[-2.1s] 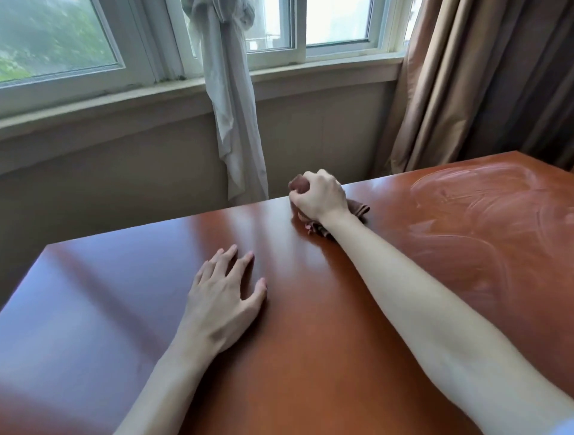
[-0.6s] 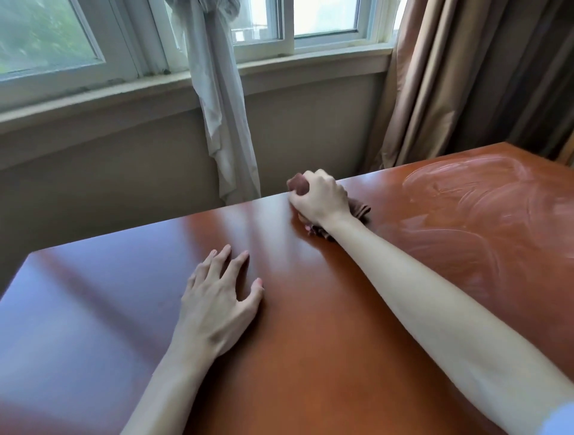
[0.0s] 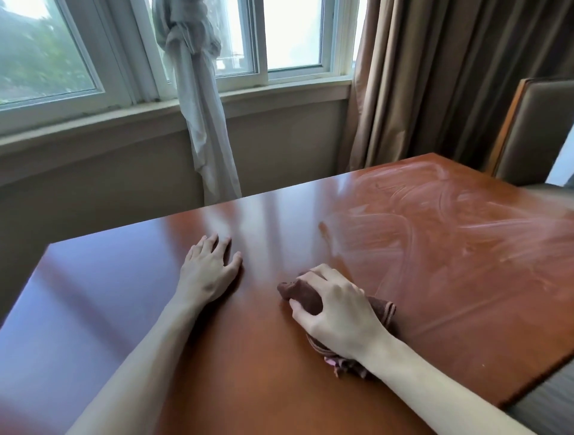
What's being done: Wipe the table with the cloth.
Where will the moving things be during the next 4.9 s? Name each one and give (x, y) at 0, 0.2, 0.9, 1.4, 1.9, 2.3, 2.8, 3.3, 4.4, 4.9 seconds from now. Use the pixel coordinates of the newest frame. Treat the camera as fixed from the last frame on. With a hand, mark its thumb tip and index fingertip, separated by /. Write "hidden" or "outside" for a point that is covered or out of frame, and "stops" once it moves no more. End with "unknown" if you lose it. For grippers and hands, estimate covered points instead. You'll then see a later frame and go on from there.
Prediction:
brown cloth: (337, 320) (315, 242) (310, 247) (316, 261) (292, 196) (328, 297) (303, 219) (305, 217) (301, 188) (343, 324)
left hand: (238, 254)/(227, 236) (237, 252)/(228, 233) (237, 252)/(228, 234) (237, 251)/(227, 233) (237, 249)/(228, 230) (237, 252)/(228, 235) (236, 252)/(227, 234) (238, 249)/(230, 233) (260, 248)/(254, 229) (261, 253)/(254, 235)
right hand: (292, 302)/(295, 286) (280, 228)/(287, 222) (274, 234)/(282, 227) (278, 248)/(284, 239) (267, 187)/(276, 187) (285, 286)/(290, 272) (273, 208)/(280, 205) (276, 207)/(282, 202) (277, 179)/(284, 180) (296, 306)/(299, 289)

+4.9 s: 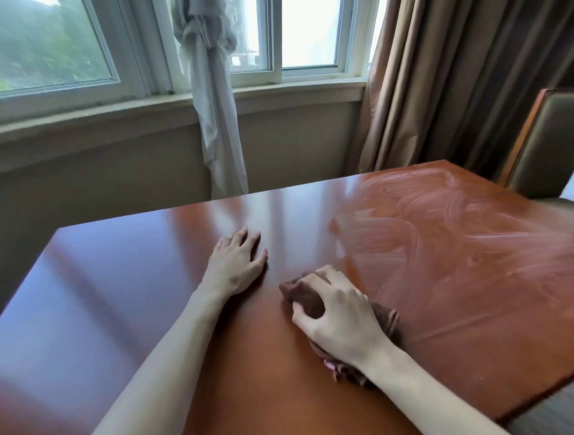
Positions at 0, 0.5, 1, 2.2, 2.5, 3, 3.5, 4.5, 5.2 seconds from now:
brown cloth: (340, 326) (310, 194) (304, 183) (296, 193) (304, 224) (330, 284) (306, 193) (318, 207) (341, 303)
right hand: (294, 304)/(298, 287) (288, 184)/(295, 183) (281, 175)/(286, 172) (268, 184)/(276, 185) (274, 206)/(281, 207) (292, 258)/(294, 249) (284, 179)/(293, 181) (296, 191)/(302, 193) (304, 274)/(313, 265)

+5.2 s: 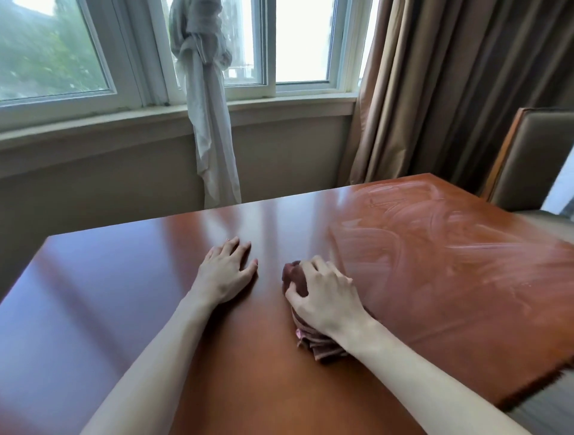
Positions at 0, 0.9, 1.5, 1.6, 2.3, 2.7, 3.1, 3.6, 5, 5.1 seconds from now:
brown cloth: (326, 310) (300, 215) (330, 317) (323, 284) (321, 270) (368, 349) (357, 381) (382, 359) outside (350, 377)
left hand: (255, 260)/(248, 243) (253, 256)/(249, 237) (254, 261)/(248, 242) (254, 259)/(248, 241) (253, 260)/(246, 244) (272, 358)/(272, 320) outside/(229, 375) (228, 433)/(227, 375) outside/(226, 372) (226, 431)/(226, 373)
right hand: (290, 283)/(300, 274) (278, 202)/(287, 202) (288, 289)/(295, 279) (285, 261)/(295, 255) (289, 253)/(293, 250) (326, 319)/(329, 309) (322, 353)/(328, 335) (359, 333)/(366, 327) outside/(249, 419) (304, 343)/(308, 338)

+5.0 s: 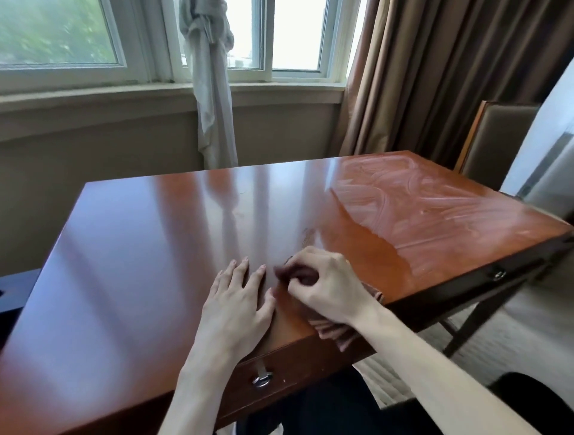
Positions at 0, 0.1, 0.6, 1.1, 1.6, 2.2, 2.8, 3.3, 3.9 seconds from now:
brown cloth: (328, 300) (352, 256) (329, 268) (278, 317) (288, 297) (223, 364) (407, 272) (272, 219) (237, 207)
left hand: (271, 284)/(263, 256) (270, 284)/(263, 257) (242, 331)/(231, 294) (225, 323)/(222, 294) (211, 379)/(195, 318) (176, 401)/(163, 331) (316, 303)/(312, 275) (213, 214)/(205, 205) (206, 211)/(204, 200)
right hand: (291, 281)/(286, 275) (319, 236)/(321, 235) (286, 250)/(296, 242) (234, 311)/(231, 297) (243, 284)/(247, 273) (157, 359)/(171, 345) (378, 244)/(383, 245) (239, 206)/(243, 205) (207, 199)/(203, 195)

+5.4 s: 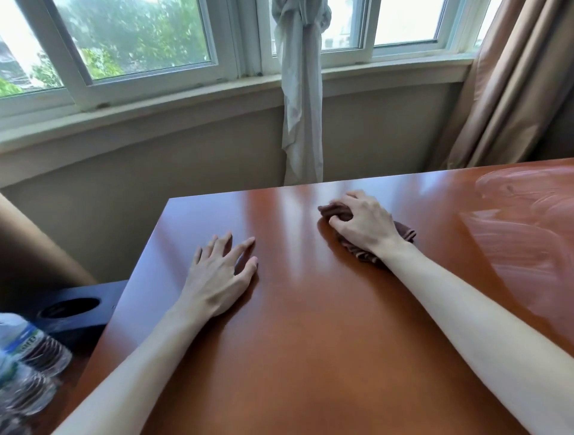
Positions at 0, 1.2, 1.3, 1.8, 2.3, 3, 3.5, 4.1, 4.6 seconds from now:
brown cloth: (366, 231) (340, 196) (316, 219) (362, 346) (412, 412) outside outside (528, 433) outside
left hand: (253, 260)/(252, 238) (251, 258)/(252, 235) (251, 258)/(251, 237) (234, 364)/(239, 336) outside outside/(404, 397) outside/(402, 395) outside/(374, 412) outside/(338, 409)
right hand: (331, 219)/(327, 208) (311, 187)/(315, 184) (283, 213)/(288, 207) (308, 339)/(303, 314) (340, 389)/(344, 353) outside/(552, 411) outside (453, 382)/(460, 362) outside

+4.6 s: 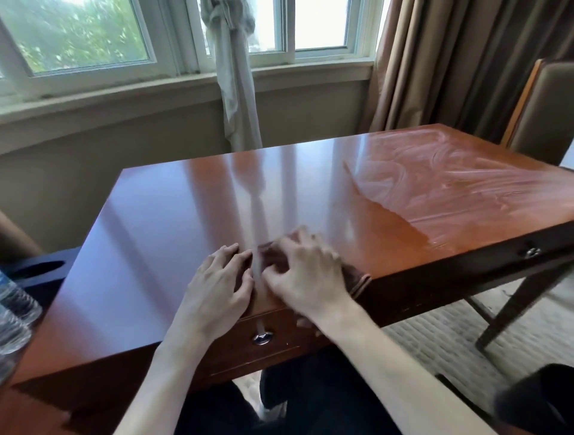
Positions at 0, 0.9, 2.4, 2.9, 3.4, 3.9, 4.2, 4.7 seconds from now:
brown cloth: (312, 283) (377, 236) (347, 178) (354, 184) (341, 143) (350, 194) (351, 175) (347, 142)
left hand: (248, 271)/(251, 248) (247, 270)/(251, 249) (297, 165)/(289, 156) (296, 165)/(289, 158) (298, 162)/(290, 154) (298, 166)/(289, 158) (297, 166)/(289, 157) (298, 161)/(290, 153)
right hand: (269, 264)/(276, 253) (339, 222)/(342, 214) (323, 164)/(330, 163) (326, 171)/(331, 170) (322, 134)/(327, 136) (322, 183)/(327, 179) (326, 164)/(333, 163) (330, 135)/(335, 135)

